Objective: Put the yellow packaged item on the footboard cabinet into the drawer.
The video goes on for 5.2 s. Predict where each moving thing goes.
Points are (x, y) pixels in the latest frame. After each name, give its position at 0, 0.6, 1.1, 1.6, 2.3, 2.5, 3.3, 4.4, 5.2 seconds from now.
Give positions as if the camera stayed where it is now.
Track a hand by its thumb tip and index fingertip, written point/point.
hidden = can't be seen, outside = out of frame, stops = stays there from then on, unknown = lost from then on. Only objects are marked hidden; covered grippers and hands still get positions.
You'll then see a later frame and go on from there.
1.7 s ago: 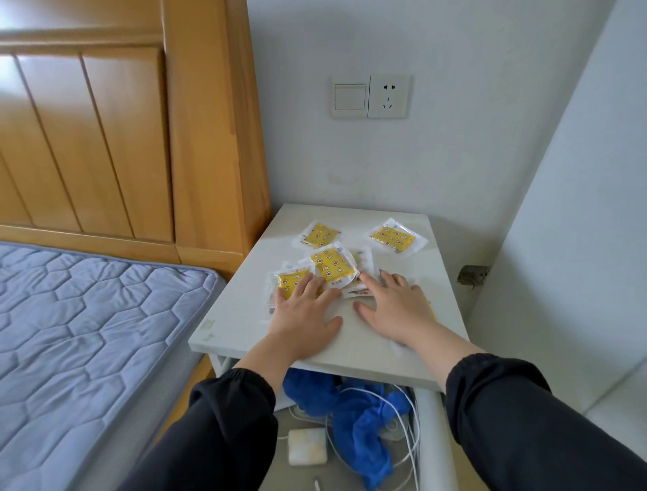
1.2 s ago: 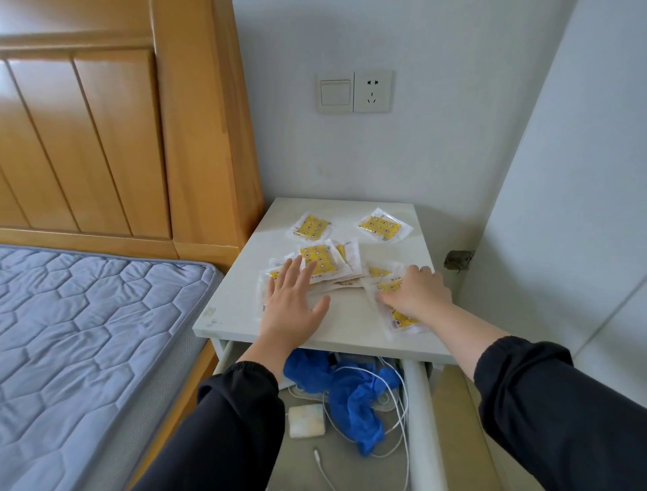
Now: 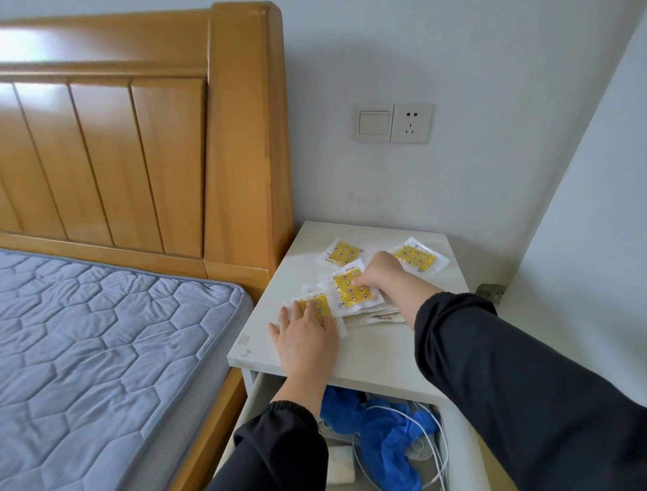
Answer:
small stack of yellow packets: (351, 288) (348, 287) (343, 281) (384, 281) (326, 263) (316, 270) (328, 279) (334, 280) (364, 295)
yellow patterned packet: (344, 253) (344, 253) (344, 253) (344, 253) (344, 253) (344, 253) (345, 240) (404, 257) (425, 272)
yellow patterned packet: (416, 257) (416, 257) (416, 257) (416, 257) (416, 257) (416, 257) (416, 257) (411, 260) (428, 275)
left hand: (322, 310)/(309, 293) (329, 310)/(317, 292) (332, 311)/(322, 292) (340, 292)/(333, 282) (319, 262)/(314, 263) (307, 268)/(302, 265) (320, 270)/(314, 270) (325, 270)/(318, 267) (350, 278)/(346, 267)
right hand: (352, 282)/(370, 277) (339, 289)/(362, 281) (341, 282)/(364, 275) (381, 290)/(384, 282) (412, 270)/(409, 276) (389, 256)/(392, 252) (369, 243)/(362, 246) (404, 265)/(417, 257) (412, 278)/(418, 268)

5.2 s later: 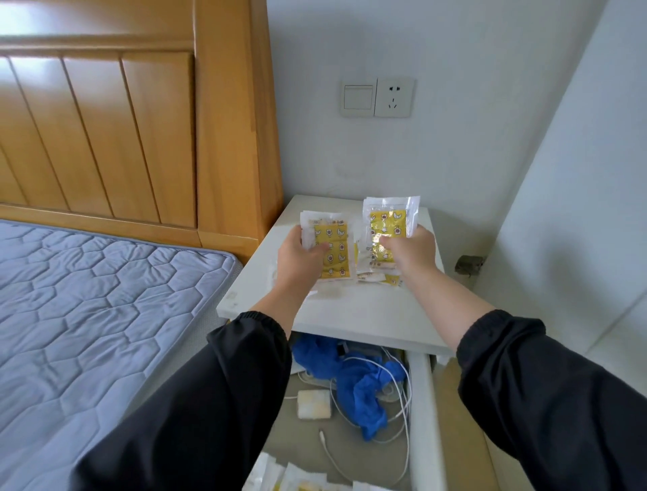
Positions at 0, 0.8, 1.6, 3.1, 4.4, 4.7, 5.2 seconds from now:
small stack of yellow packets: (331, 249) (303, 408) (281, 397) (349, 442) outside stops
yellow patterned packet: (388, 232) (385, 409) outside outside outside outside outside
yellow patterned packet: (391, 235) (387, 409) outside hidden hidden hidden hidden
left hand: (324, 239)/(320, 228) (297, 386)/(292, 377) (277, 378)/(267, 359) outside/(315, 466) outside/(315, 467) outside/(313, 474) outside/(322, 461)
right hand: (380, 239)/(386, 230) (384, 383)/(381, 375) outside (369, 414)/(364, 416) outside/(339, 480) outside/(339, 486) outside/(340, 463)

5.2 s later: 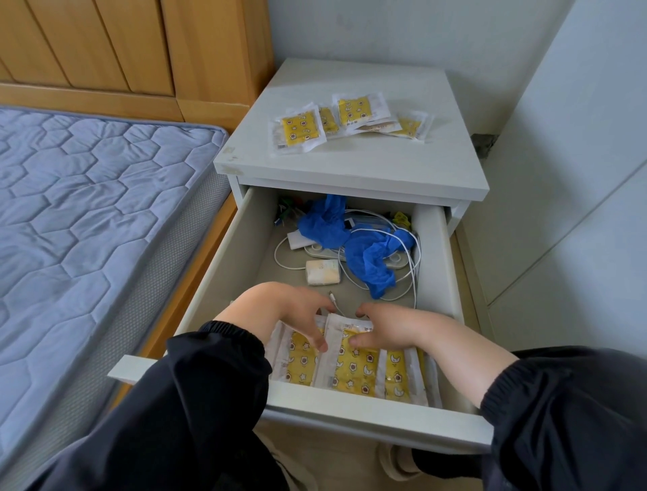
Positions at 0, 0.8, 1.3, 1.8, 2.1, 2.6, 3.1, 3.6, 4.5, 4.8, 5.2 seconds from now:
small bunch of yellow packets: (299, 129) (299, 129) (299, 129) (303, 125) (312, 127) (319, 127) (308, 120) (323, 124) (322, 122) (302, 105) (297, 105)
left hand: (328, 349)/(336, 307) (340, 234)/(347, 225) (301, 150)/(287, 115) (304, 122)/(256, 107) (314, 122)/(270, 104) (322, 121)/(301, 122) (304, 109)/(285, 117) (338, 113)/(302, 105) (333, 113)/(296, 100) (299, 89)/(308, 90) (291, 96)/(302, 92)
right hand: (346, 340)/(353, 308) (377, 236)/(371, 221) (398, 165)/(407, 139) (406, 121)/(430, 110) (407, 111)/(429, 95) (409, 112)/(426, 95) (410, 112)/(424, 96) (411, 114)/(424, 96) (408, 113)/(422, 98) (409, 112)/(421, 98) (377, 75)/(389, 90)

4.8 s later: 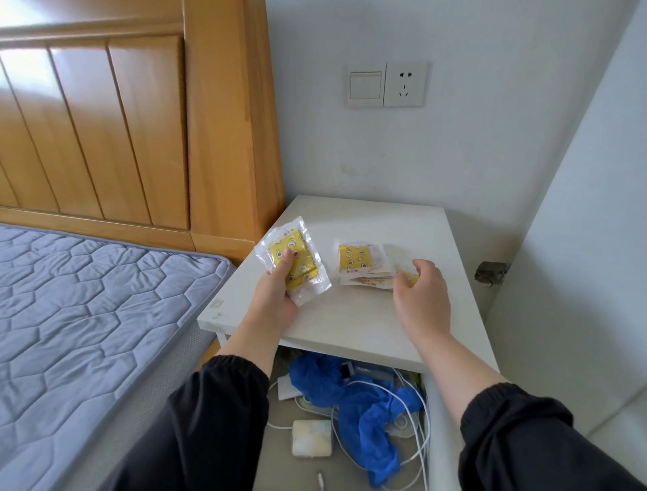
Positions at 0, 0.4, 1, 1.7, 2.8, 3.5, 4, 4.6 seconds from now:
small bunch of yellow packets: (294, 261) (291, 259) (298, 260) (312, 303) (249, 392) (258, 400) (287, 455) (299, 478)
yellow patterned packet: (356, 257) (356, 257) (362, 258) (396, 288) outside outside stops
left hand: (291, 249)/(302, 246) (284, 252)/(297, 246) (292, 259)/(298, 251) (302, 299)/(311, 290) (234, 387)/(238, 377) (244, 394)/(249, 380) (278, 448)/(286, 433) (289, 477)/(293, 467)
right hand: (403, 271)/(416, 255) (370, 233)/(382, 247) (358, 259)/(376, 249) (400, 297)/(394, 287) outside outside (317, 443)/(323, 457) (316, 455)/(318, 438)

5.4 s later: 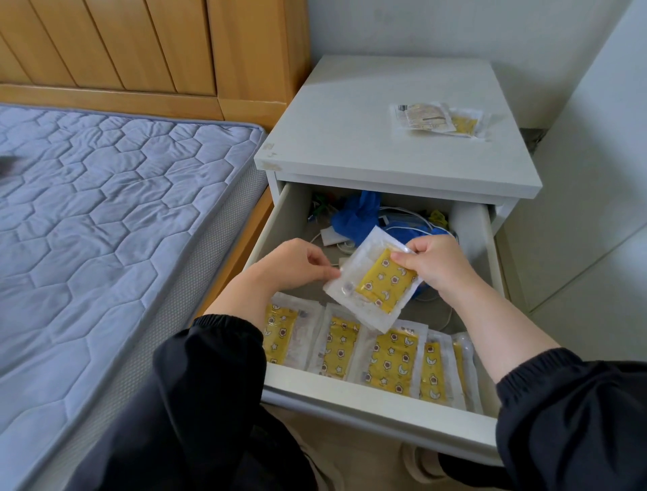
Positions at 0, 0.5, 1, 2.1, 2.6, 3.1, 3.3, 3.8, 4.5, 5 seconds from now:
small bunch of yellow packets: (383, 279) (352, 345) (347, 353) (355, 352) (350, 343) (350, 343) (350, 343) (350, 343) (350, 343) hidden
yellow packet with pale back: (425, 117) (425, 117) (425, 117) (425, 117) (425, 117) (425, 117) (425, 117) (423, 137) (387, 273) (352, 344)
yellow patterned packet: (465, 123) (465, 123) (465, 123) (465, 123) (465, 123) (465, 123) (463, 121) (458, 148) (463, 286) (466, 342)
left hand: (342, 273)/(334, 274) (308, 310)/(308, 308) (308, 340)/(319, 318) (355, 313)/(352, 307) (364, 232)/(374, 224) (384, 135)/(385, 111) (405, 113)/(390, 94) (449, 165)/(433, 118) (383, 265)/(379, 252) (357, 320)/(344, 321)
right hand: (388, 252)/(392, 260) (341, 314)/(358, 314) (334, 331)/(340, 313) (377, 296)/(389, 307) (416, 223)/(417, 250) (463, 125)/(479, 117) (462, 104)/(487, 97) (447, 143)/(460, 132) (457, 253)/(460, 254) (426, 299)/(429, 302)

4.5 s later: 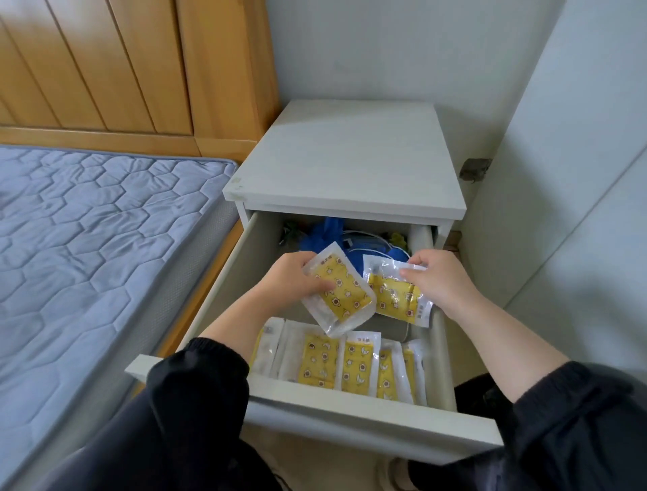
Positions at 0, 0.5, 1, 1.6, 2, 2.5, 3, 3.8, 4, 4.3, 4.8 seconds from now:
white top drawer: (323, 319) (323, 319) (323, 319) (323, 319) (323, 319) (323, 319) (327, 293) (333, 267) (337, 256) (342, 250) (346, 248)
yellow packet with pale back: (340, 289) (313, 356) (311, 361) (310, 360) (312, 360) (304, 373) hidden hidden hidden hidden hidden
yellow patterned packet: (396, 296) (390, 341) (363, 370) (361, 370) (363, 369) (383, 400) (383, 400) hidden hidden hidden hidden
left hand: (336, 282)/(332, 270) (317, 334)/(305, 335) (312, 348)/(308, 332) (311, 365)/(322, 325) (314, 369)/(326, 325) (355, 418)/(373, 365) (366, 368)/(367, 320) (371, 249)/(352, 183) (371, 235)/(353, 179) (359, 245)/(347, 196) (370, 228)/(353, 180)
right hand: (399, 268)/(402, 270) (374, 311)/(375, 313) (340, 353)/(329, 334) (355, 372)/(351, 325) (359, 374)/(348, 323) (383, 333)/(377, 317) (391, 328)/(411, 338) (396, 254)/(414, 185) (395, 246)/(409, 189) (406, 249)/(414, 203) (393, 228)/(403, 180)

